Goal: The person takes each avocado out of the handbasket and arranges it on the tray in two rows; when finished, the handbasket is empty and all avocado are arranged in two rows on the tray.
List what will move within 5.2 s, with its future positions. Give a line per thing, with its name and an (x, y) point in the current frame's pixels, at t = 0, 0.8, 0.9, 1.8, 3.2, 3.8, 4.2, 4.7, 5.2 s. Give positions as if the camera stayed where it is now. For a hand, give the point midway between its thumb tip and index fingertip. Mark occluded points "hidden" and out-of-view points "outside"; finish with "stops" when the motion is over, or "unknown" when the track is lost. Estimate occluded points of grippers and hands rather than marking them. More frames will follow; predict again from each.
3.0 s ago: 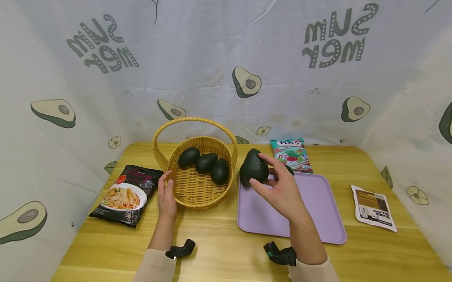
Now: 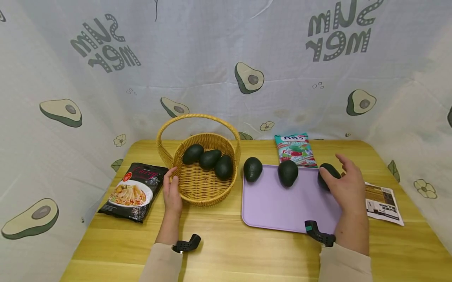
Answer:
dark green avocado: (210, 158) (210, 158) (210, 158) (210, 158) (205, 161) (202, 165) (201, 166) (197, 161) (197, 158)
right hand: (340, 161) (289, 159) (280, 162) (213, 160) (210, 157) (208, 164) (206, 165) (202, 161) (203, 159)

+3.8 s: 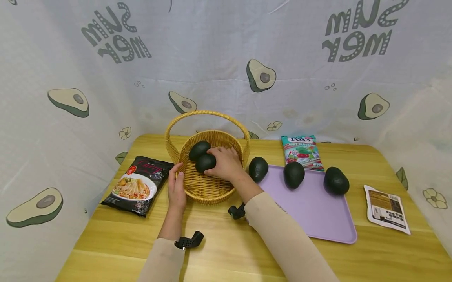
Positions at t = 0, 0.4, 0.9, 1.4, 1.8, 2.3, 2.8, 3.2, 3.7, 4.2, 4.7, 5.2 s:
dark green avocado: (207, 163) (206, 163) (203, 158) (203, 155) (210, 161) (227, 168) (241, 178) (247, 183) (257, 189) (257, 197) (255, 204) (256, 210)
right hand: (213, 162) (211, 163) (208, 158) (209, 156) (215, 161) (231, 167) (246, 176) (251, 179) (259, 184) (260, 190) (257, 196) (260, 204)

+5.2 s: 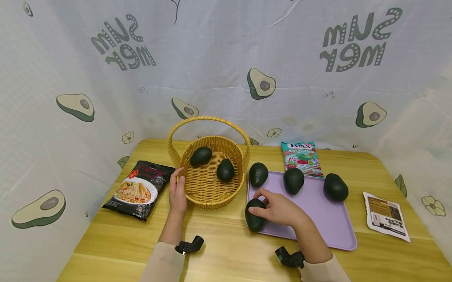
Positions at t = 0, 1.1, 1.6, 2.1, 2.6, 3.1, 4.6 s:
right hand: (260, 208) (263, 211) (262, 211) (263, 209) (264, 210) (262, 206) (220, 162)

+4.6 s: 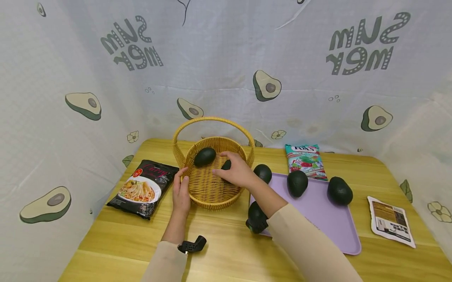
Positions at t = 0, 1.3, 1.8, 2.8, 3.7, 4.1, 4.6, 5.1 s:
dark green avocado: (227, 168) (219, 175) (219, 176) (225, 164) (259, 176) (280, 185) (293, 203) (302, 221)
right hand: (224, 163) (222, 175) (221, 176) (230, 161) (268, 172) (287, 179) (299, 200) (307, 218)

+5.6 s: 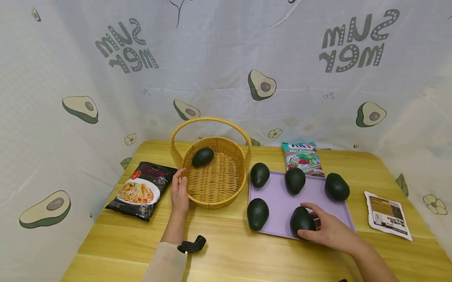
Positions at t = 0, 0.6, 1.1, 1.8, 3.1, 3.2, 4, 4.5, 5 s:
right hand: (309, 220) (311, 217) (305, 218) (308, 219) (283, 202) (273, 201) (216, 182) (206, 164) (204, 158)

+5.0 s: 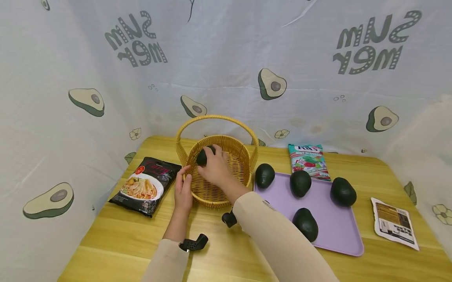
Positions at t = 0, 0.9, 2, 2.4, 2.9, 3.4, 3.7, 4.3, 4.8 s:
dark green avocado: (206, 155) (205, 157) (202, 163) (208, 153) (204, 154) (207, 166) (216, 176) (259, 186) (300, 191)
right hand: (209, 157) (212, 159) (211, 162) (215, 152) (209, 153) (212, 165) (219, 175) (263, 185) (303, 188)

